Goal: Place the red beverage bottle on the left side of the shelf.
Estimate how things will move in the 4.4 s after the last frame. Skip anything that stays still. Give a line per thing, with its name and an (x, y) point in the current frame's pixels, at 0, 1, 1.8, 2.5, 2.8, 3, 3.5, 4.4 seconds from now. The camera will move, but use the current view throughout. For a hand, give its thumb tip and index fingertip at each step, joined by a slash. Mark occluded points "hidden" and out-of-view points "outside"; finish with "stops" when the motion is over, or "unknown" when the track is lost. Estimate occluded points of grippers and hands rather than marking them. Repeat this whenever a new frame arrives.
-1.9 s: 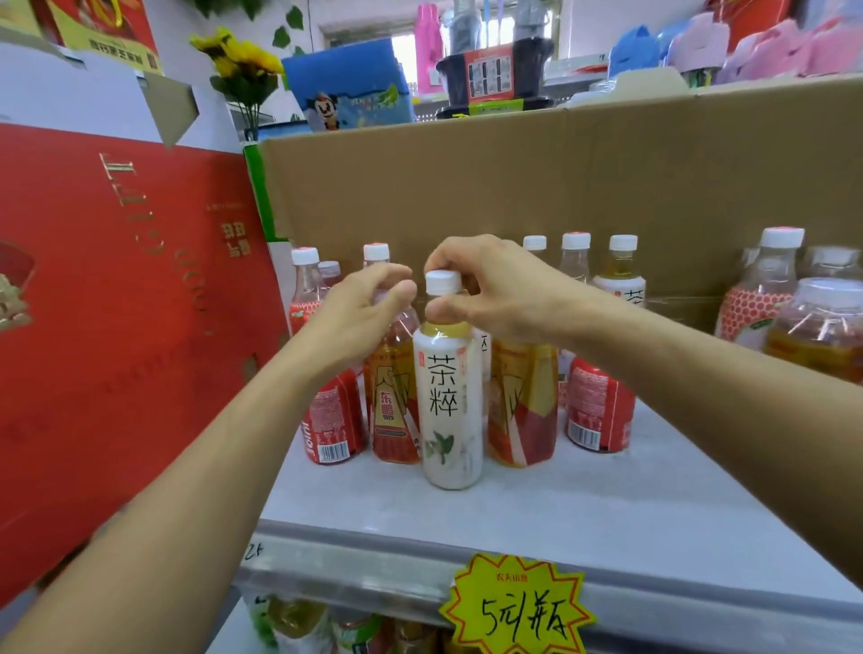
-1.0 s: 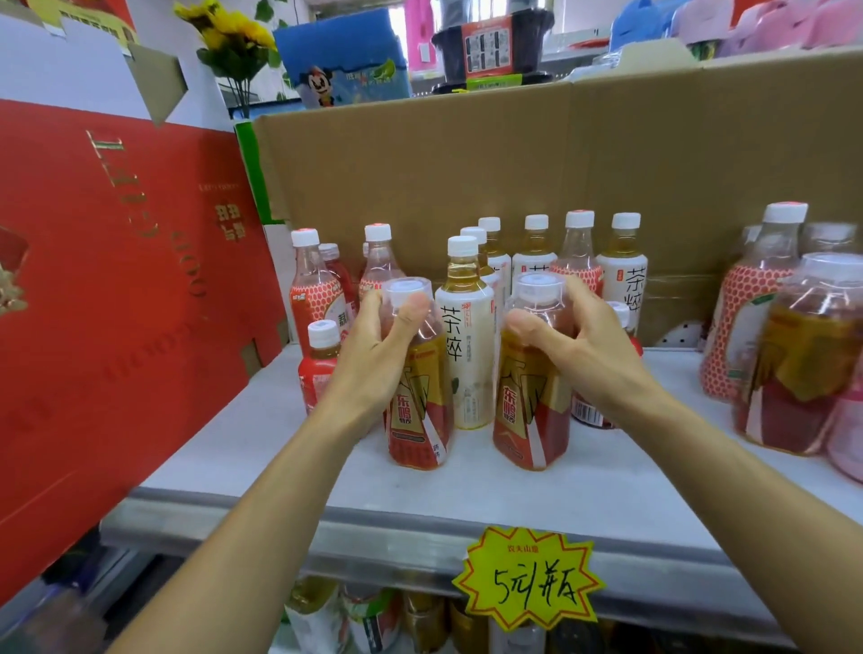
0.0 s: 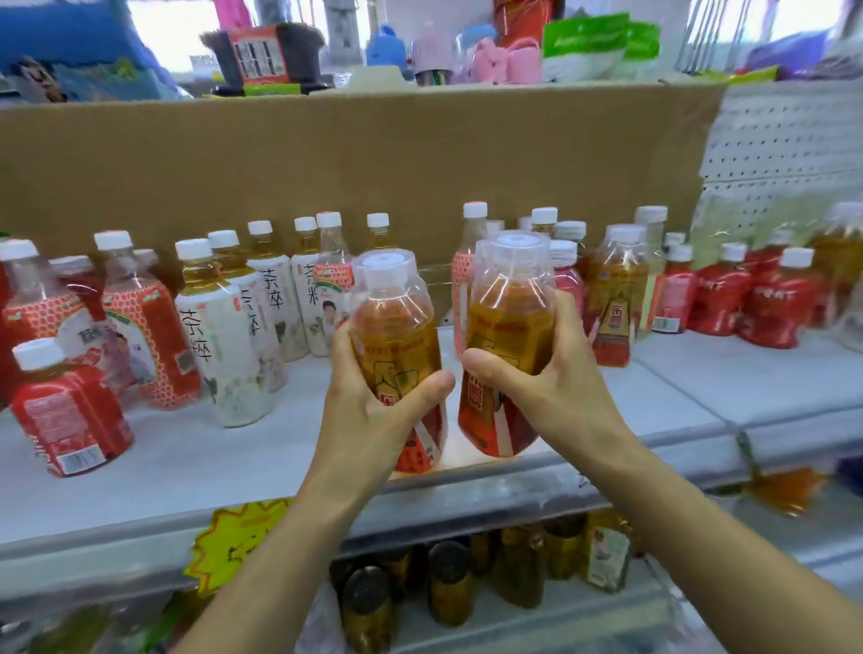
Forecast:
amber energy drink bottle with gold-red label: (398, 364) (651, 331) (627, 326) (614, 333) stops
amber energy drink bottle with gold-red label: (507, 347) (680, 312) (672, 305) (674, 313) stops
lychee soda bottle with red patterned label: (146, 324) (146, 324) (146, 324) (146, 324) (146, 324) (146, 324) (160, 327) (160, 367)
lychee soda bottle with red patterned label: (334, 276) (334, 276) (334, 276) (334, 276) (334, 276) (334, 276) (303, 303) (303, 334)
left hand: (454, 375)/(381, 303) (699, 335)/(627, 284) (653, 377)/(599, 294) (431, 412)/(421, 383) (297, 384)/(290, 356) (240, 377)/(236, 347) (130, 234)/(102, 227) (160, 371)/(106, 327)
right hand: (467, 356)/(516, 288) (729, 284)/(696, 256) (646, 345)/(699, 269) (459, 381)/(445, 341) (346, 311)/(348, 272) (315, 243)/(354, 208) (266, 239)/(282, 243) (249, 373)/(294, 323)

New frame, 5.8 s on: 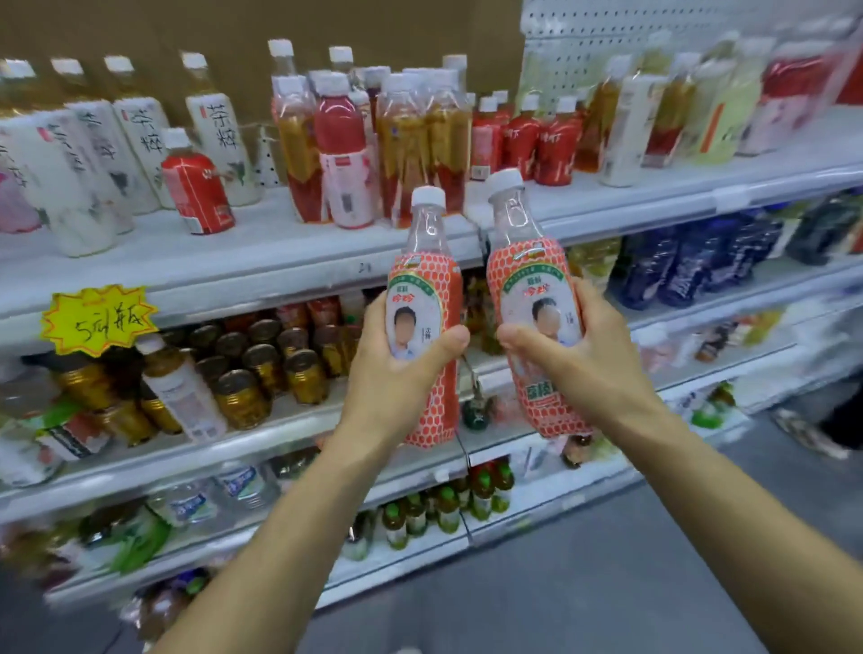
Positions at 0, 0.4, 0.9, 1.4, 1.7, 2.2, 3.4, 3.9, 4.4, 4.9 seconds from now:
lychee soda bottle with red patterned label: (423, 321) (586, 284) (714, 203) (833, 173) outside (825, 91) (811, 96) stops
lychee soda bottle with red patterned label: (537, 307) (697, 276) (798, 198) outside outside (861, 88) (839, 82) stops
red vitamin water bottle with pink label: (771, 101) (771, 101) (771, 101) (771, 101) (771, 101) (771, 101) (771, 101) (771, 101) (776, 102) (718, 100)
red vitamin water bottle with pink label: hidden (797, 88) (797, 88) (797, 88) (797, 88) (797, 88) (797, 88) (797, 88) (799, 86) (762, 86)
pale yellow C100 lemon drink bottle: hidden hidden hidden (753, 72) (753, 72) hidden (751, 47) (754, 97) stops
left hand: (465, 326)/(416, 284) (644, 286)/(594, 248) (771, 196)/(735, 176) outside/(852, 144) outside (862, 100)/(824, 74) (754, 51)/(744, 52) (766, 56)/(752, 53) (806, 73)/(800, 60) (737, 71)/(728, 63)
right hand: (498, 331)/(530, 288) (677, 284)/(706, 257) (787, 197)/(805, 180) outside outside (852, 97)/outside (795, 54)/(784, 44) (812, 34)/(793, 27) (790, 67)/(783, 35) (751, 69)/(747, 38)

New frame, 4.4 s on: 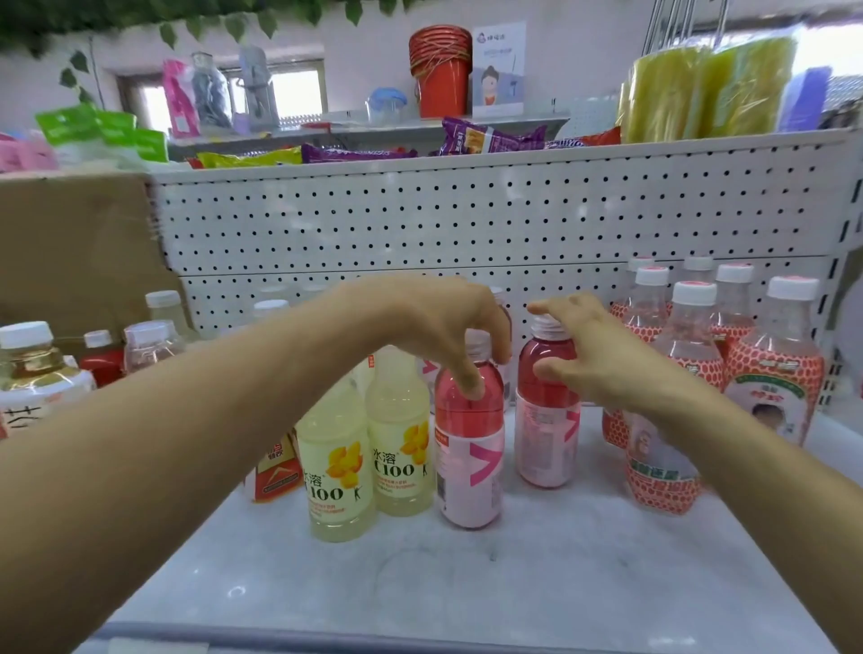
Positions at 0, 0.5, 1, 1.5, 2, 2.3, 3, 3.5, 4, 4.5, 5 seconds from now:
red vitamin water bottle with pink label: (468, 432) (443, 385) (421, 387) stops
red vitamin water bottle with pink label: (547, 402) (507, 379) (478, 356) stops
pale yellow C100 lemon drink bottle: (334, 452) (334, 452) (334, 452) (278, 463) (175, 457) (174, 455) (167, 444) (169, 419) (193, 411) (222, 394) (222, 392)
pale yellow C100 lemon drink bottle: (401, 432) (401, 432) (401, 432) (412, 441) (275, 447) stops
white-label tea bottle with green leaves: (375, 372) (375, 372) (375, 372) (375, 372) (375, 372) (375, 372) (431, 419) (419, 423) stops
amber energy drink bottle with gold-red label: (275, 468) (275, 468) (275, 468) (275, 468) (275, 468) (275, 468) (275, 468) (149, 425) (286, 415) (275, 411) (275, 411)
left hand: (487, 395)/(513, 357) (451, 347)/(464, 327) (351, 332)/(327, 289) (294, 392)/(278, 349) (184, 376)/(162, 349) (178, 378)/(163, 343) (176, 376)/(173, 342) (181, 355)/(149, 312) (209, 349)/(180, 306) (241, 339)/(212, 301) (244, 346)/(212, 301)
right hand: (535, 360)/(527, 298) (498, 343)/(495, 291) (384, 331)/(401, 309) (377, 359)/(394, 341) (217, 378)/(261, 362) (340, 294)/(385, 270) (409, 323)/(433, 299) (183, 342)/(198, 329) (337, 346)/(318, 343) (323, 307)/(338, 274) (298, 283)/(327, 263)

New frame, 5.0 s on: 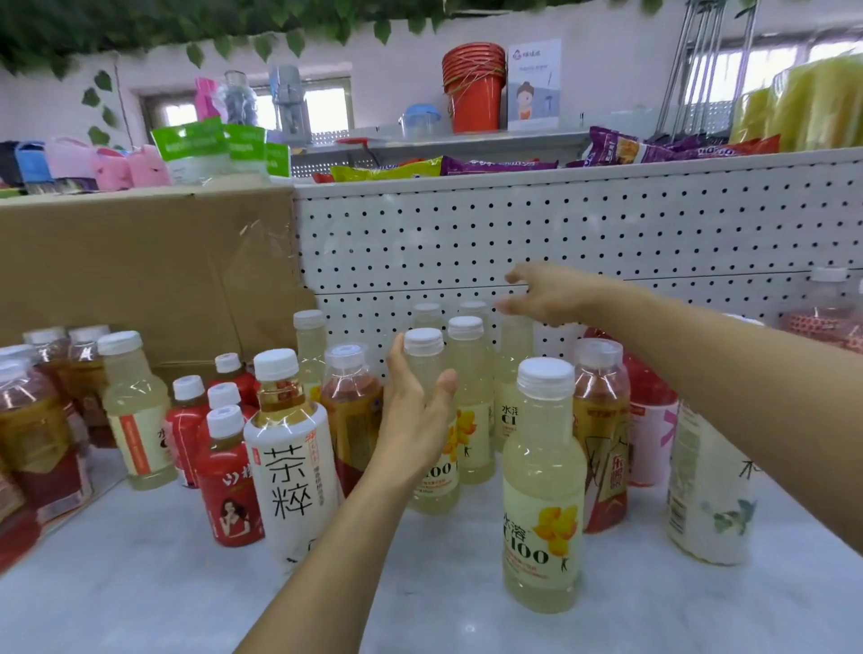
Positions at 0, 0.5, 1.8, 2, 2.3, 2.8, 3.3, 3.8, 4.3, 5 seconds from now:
pale yellow C100 lemon drink bottle: (543, 485) (509, 457) (480, 400) stops
amber energy drink bottle with gold-red label: (600, 436) (600, 436) (611, 454) (575, 485) (548, 489) (520, 489) (559, 502) (591, 543) outside hidden
amber energy drink bottle with gold-red label: (351, 414) (351, 414) (351, 414) (351, 414) (351, 414) (354, 415) (411, 449) (457, 554) outside hidden
left hand: (456, 370)/(408, 322) (461, 420)/(400, 343) (649, 439)/(576, 388) (596, 467)/(543, 403) (467, 476)/(444, 425) (403, 424)/(307, 421) (462, 465)/(374, 433) (518, 551)/(446, 489) outside outside
right hand: (495, 301)/(505, 279) (476, 424)/(476, 363) (673, 450)/(725, 358) (566, 516)/(600, 393) (503, 515)/(527, 432) (482, 509)/(515, 437) (518, 521)/(548, 453) (532, 549)/(555, 469) outside/(267, 610) outside

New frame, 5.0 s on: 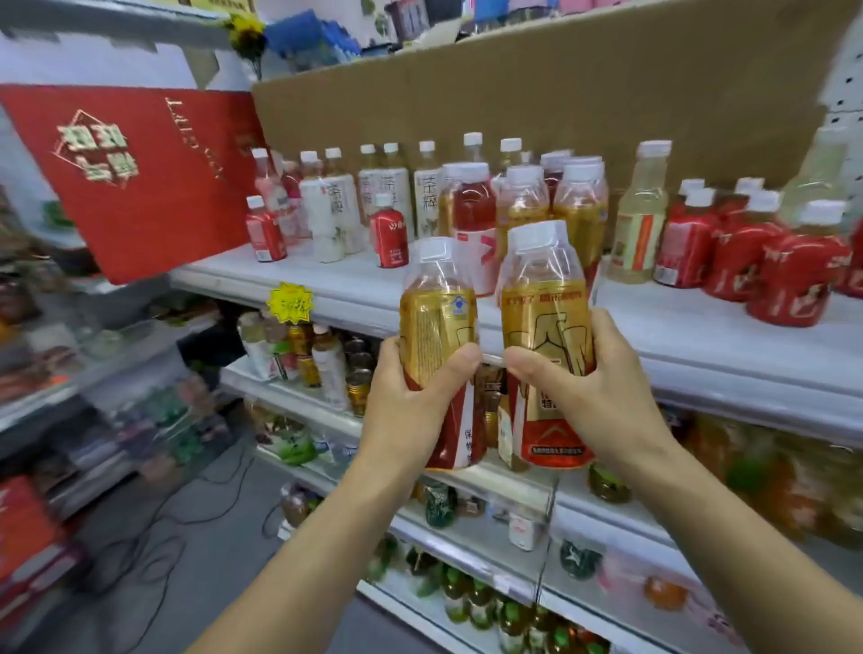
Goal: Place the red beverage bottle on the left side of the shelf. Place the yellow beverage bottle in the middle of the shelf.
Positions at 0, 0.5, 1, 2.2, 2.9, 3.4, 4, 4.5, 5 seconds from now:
red vitamin water bottle with pink label: (473, 227) (473, 227) (473, 227) (473, 227) (443, 237) (434, 239) (467, 241) (731, 300) outside
amber energy drink bottle with gold-red label: (546, 347) (392, 275) (412, 241) (477, 249) (499, 244) (505, 235) stops
amber energy drink bottle with gold-red label: (441, 353) (320, 274) (354, 222) (358, 210) (358, 210) (358, 210) (435, 226) (462, 213) hidden
left hand: (477, 350)/(448, 336) (348, 271)/(339, 271) (385, 227)/(384, 226) (461, 160)/(475, 132) (456, 183)/(479, 168) (397, 192)/(391, 144) (455, 245)/(436, 196) (627, 243)/(624, 193) outside
right hand: (510, 350)/(540, 314) (367, 277)/(388, 258) (387, 239)/(420, 224) (449, 256)/(495, 232) (472, 251)/(529, 210) (404, 240)/(445, 205) (438, 233)/(490, 204) (679, 276)/(741, 250) outside

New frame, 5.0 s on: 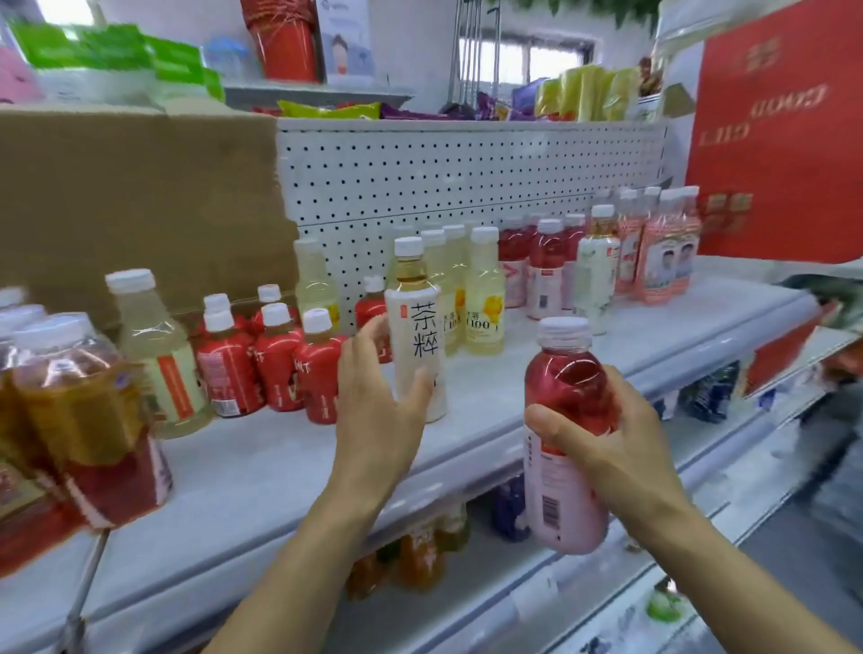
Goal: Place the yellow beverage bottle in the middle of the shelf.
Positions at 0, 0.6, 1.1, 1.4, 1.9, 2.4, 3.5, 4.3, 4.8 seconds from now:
red vitamin water bottle with pink label: (566, 434) (673, 284) (638, 273) (603, 271) (628, 265) (628, 265) hidden hidden hidden
white-label tea bottle with green leaves: (596, 270) (596, 270) (575, 283) (542, 296) (555, 291) (526, 305) outside outside outside
white-label tea bottle with orange marking: (415, 333) (415, 333) (415, 333) (415, 333) (415, 333) (428, 332) hidden hidden outside
left hand: (428, 366)/(388, 315) (618, 274)/(570, 248) (602, 280)/(571, 256) (576, 290)/(534, 268) (512, 336)/(470, 303) (462, 334)/(413, 317) unknown
right hand: (532, 423)/(547, 383) (648, 270)/(662, 256) (611, 266)/(627, 251) (577, 268)/(593, 252) (563, 310)/(553, 262) (530, 325)/(523, 297) outside outside outside

